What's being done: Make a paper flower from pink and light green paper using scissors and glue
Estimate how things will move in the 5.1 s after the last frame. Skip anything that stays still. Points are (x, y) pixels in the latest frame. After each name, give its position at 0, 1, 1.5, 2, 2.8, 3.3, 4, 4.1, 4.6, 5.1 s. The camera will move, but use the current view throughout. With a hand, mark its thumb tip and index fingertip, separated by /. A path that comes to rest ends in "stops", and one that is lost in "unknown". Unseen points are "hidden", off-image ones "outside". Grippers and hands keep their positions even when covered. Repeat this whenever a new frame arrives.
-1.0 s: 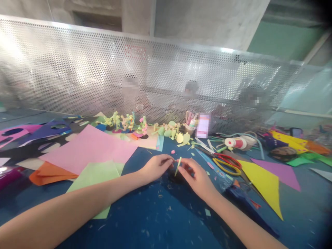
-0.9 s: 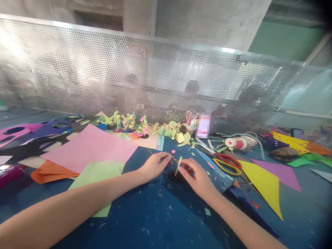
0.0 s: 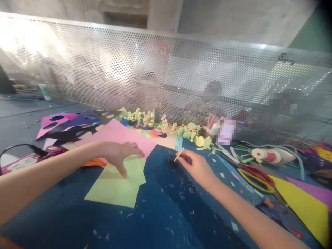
large pink paper sheet: (118, 137) (118, 137) (118, 137) (118, 137) (117, 185) (120, 188) (119, 189) (119, 190) (153, 188) (158, 181)
light green paper sheets: (118, 181) (133, 133) (126, 130) (120, 126) (119, 126) (124, 128) (119, 126) stops
green paper stem on black base: (177, 157) (175, 159) (175, 159) (175, 159) (175, 159) (175, 159) (176, 157) (179, 153) (195, 152) (196, 150)
small pink paper bud: (193, 155) (193, 155) (193, 155) (193, 155) (193, 155) (193, 155) (201, 151) stops
left hand: (127, 179)/(145, 157) (135, 124)/(132, 115) (127, 123)/(117, 110) (122, 118)/(111, 107) (120, 120)/(106, 107) (127, 118)/(125, 111) (149, 168)/(153, 161) (150, 168)/(155, 161) (174, 166)/(175, 160) (149, 214)/(152, 207)
right hand: (180, 158)/(177, 159) (180, 170)/(178, 170) (181, 170)/(178, 169) (162, 182)/(161, 177) (168, 234)/(164, 218) (195, 156)/(189, 153) (175, 162)/(174, 159) (180, 157)/(178, 157) (199, 158)/(200, 155) (190, 221)/(182, 211)

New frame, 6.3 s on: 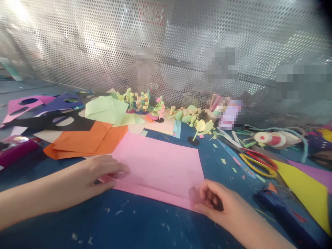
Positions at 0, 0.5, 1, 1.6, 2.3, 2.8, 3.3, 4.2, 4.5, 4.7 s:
left hand: (115, 179)/(128, 174) (178, 235)/(193, 207) (177, 233)/(193, 207) (178, 236)/(193, 207) (179, 243)/(191, 207) (178, 239)/(191, 207) (150, 224)/(173, 205) (126, 206)/(145, 200) (110, 202)/(128, 197) (103, 197)/(120, 194)
right hand: (198, 205)/(203, 203) (199, 206)/(204, 206) (200, 199)/(205, 205) (203, 203)/(204, 207) (194, 205)/(201, 201) (208, 210)/(199, 199) (191, 226)/(178, 207) (181, 223)/(167, 206) (180, 225)/(166, 206) (181, 226)/(167, 207)

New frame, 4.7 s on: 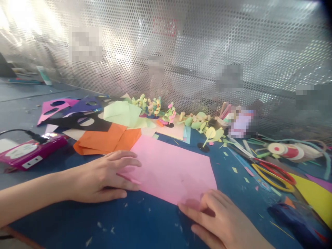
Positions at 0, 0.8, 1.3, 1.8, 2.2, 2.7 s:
left hand: (125, 191)/(139, 190) (131, 179)/(140, 172) (134, 179)/(139, 174) (128, 174)/(130, 174) (119, 170)/(136, 172) (123, 197)/(140, 189)

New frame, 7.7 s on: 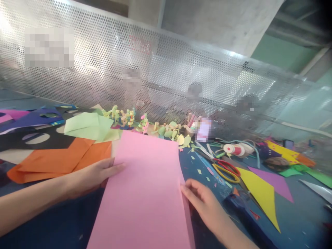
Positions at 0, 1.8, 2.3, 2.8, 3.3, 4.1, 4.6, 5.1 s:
large pink paper sheet: (145, 190) (131, 196) (130, 197) (132, 159) (122, 142) (126, 146) stops
red and yellow scissors: (223, 168) (227, 156) (218, 161) (204, 169) (182, 181) stops
right hand: (181, 185)/(185, 197) (221, 155)/(227, 161) unknown

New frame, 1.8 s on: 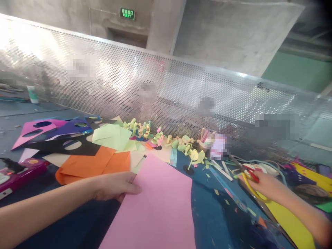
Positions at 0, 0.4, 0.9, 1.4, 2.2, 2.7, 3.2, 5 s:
large pink paper sheet: (156, 207) (155, 209) (154, 171) (146, 154) (148, 157) (148, 157) (149, 156) (148, 164)
red and yellow scissors: (249, 178) (240, 182) (226, 189) (206, 199) (205, 198) (205, 198) (206, 198) (204, 196)
left hand: (145, 193)/(150, 196) (143, 200)/(150, 196) (136, 153)/(141, 149) (131, 146)/(133, 140) (133, 147)/(135, 143) (133, 147)/(136, 143) stops

